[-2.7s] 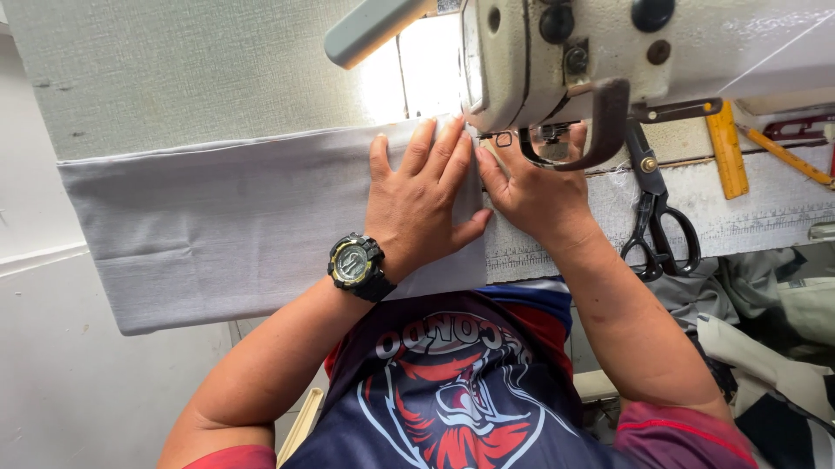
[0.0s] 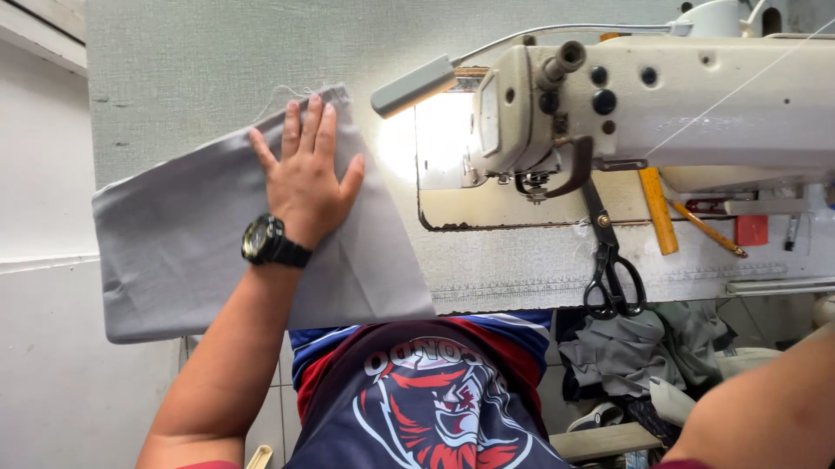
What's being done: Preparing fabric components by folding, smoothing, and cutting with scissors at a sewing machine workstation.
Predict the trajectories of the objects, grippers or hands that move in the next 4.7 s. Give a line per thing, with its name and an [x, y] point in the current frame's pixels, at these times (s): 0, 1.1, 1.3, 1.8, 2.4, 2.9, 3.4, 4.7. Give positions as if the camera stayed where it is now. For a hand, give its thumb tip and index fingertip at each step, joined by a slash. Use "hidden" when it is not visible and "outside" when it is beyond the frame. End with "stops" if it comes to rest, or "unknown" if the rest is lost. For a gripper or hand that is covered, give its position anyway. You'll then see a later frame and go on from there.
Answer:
light gray fabric panel: [241, 234] [242, 283] [242, 284] [240, 283] [241, 288] [240, 289] [237, 291] [298, 291]
black tailor's scissors: [605, 250] [414, 307] [406, 297] [402, 292] [426, 301] [481, 293] [474, 261] [650, 201]
left hand: [358, 159]/[330, 108] [368, 273]/[331, 224] [369, 273]/[332, 225] [368, 273]/[331, 224] [367, 295]/[344, 243] [364, 307]/[348, 254] [360, 311]/[346, 258] [294, 251]/[278, 255]
right hand: [803, 272]/[797, 259] [405, 370]/[413, 314] [394, 359]/[408, 306] [386, 349]/[402, 301] [422, 363]/[428, 302] [500, 352]/[482, 291] [495, 317]/[472, 256] [631, 244]/[647, 216]

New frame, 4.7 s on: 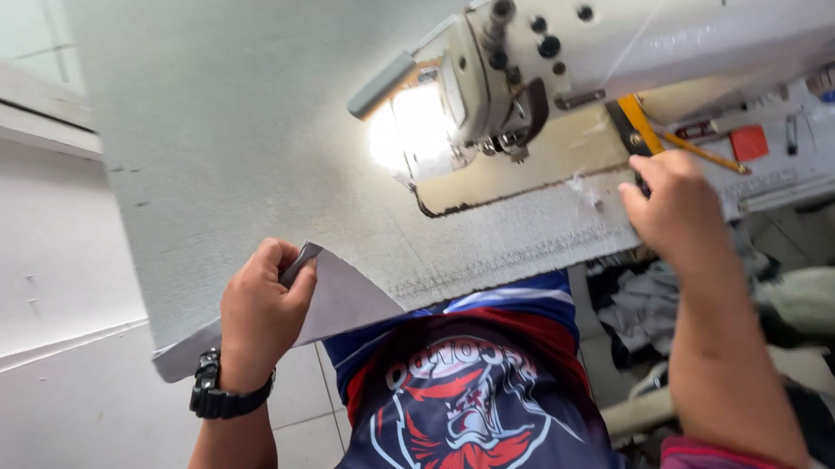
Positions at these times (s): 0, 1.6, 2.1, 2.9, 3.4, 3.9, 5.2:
light gray fabric panel: [320, 302] outside [40, 250] [318, 246] [325, 251] [319, 242] [304, 241]
black tailor's scissors: [634, 143] [637, 161] stops
right hand: [626, 189]/[635, 159] [260, 343]/[234, 331] [417, 334]/[426, 349] [550, 310]/[540, 300] [577, 293]/[574, 291] [577, 291]/[572, 286] [502, 245]/[533, 181]

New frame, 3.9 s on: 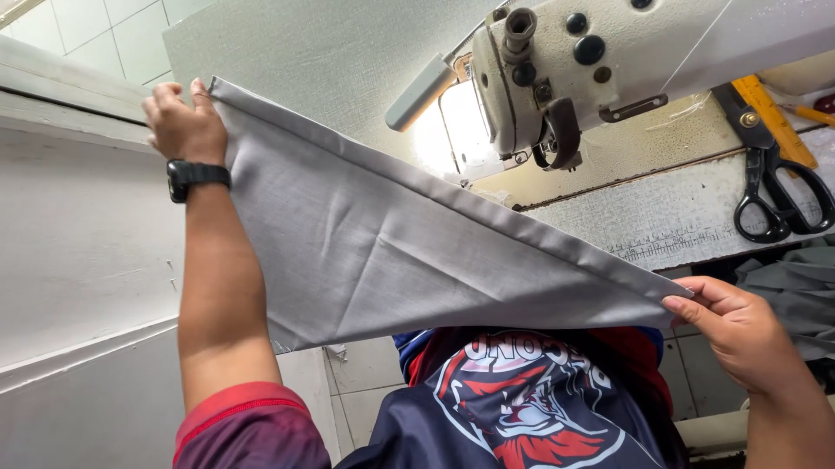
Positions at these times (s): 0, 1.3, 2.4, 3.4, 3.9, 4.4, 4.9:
light gray fabric panel: [385, 241] [372, 239] [367, 200] [368, 184] [366, 173] stops
left hand: [200, 80]/[198, 96] [284, 115]/[259, 98] [374, 57]/[341, 32] [354, 27]/[313, 6] [300, 24]/[301, 16] [294, 31]/[306, 33] [332, 35]/[316, 12]
right hand: [670, 303]/[664, 295] [570, 256]/[612, 181] [530, 286]/[529, 263] [545, 285]/[552, 261] [567, 287]/[578, 265] [627, 287]/[639, 265] [624, 291]/[639, 267]

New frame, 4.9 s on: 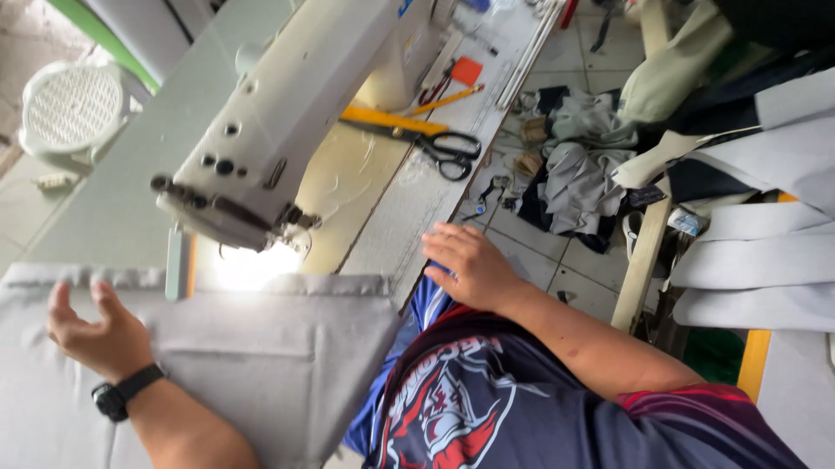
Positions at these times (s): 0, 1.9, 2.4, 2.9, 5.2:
gray waistband tape with red stripes: hidden [693, 27] [795, 237] hidden [439, 154]
right hand: [427, 271]/[422, 252] [706, 126]/[701, 127] [775, 123]/[764, 122] [514, 262]/[510, 263] outside

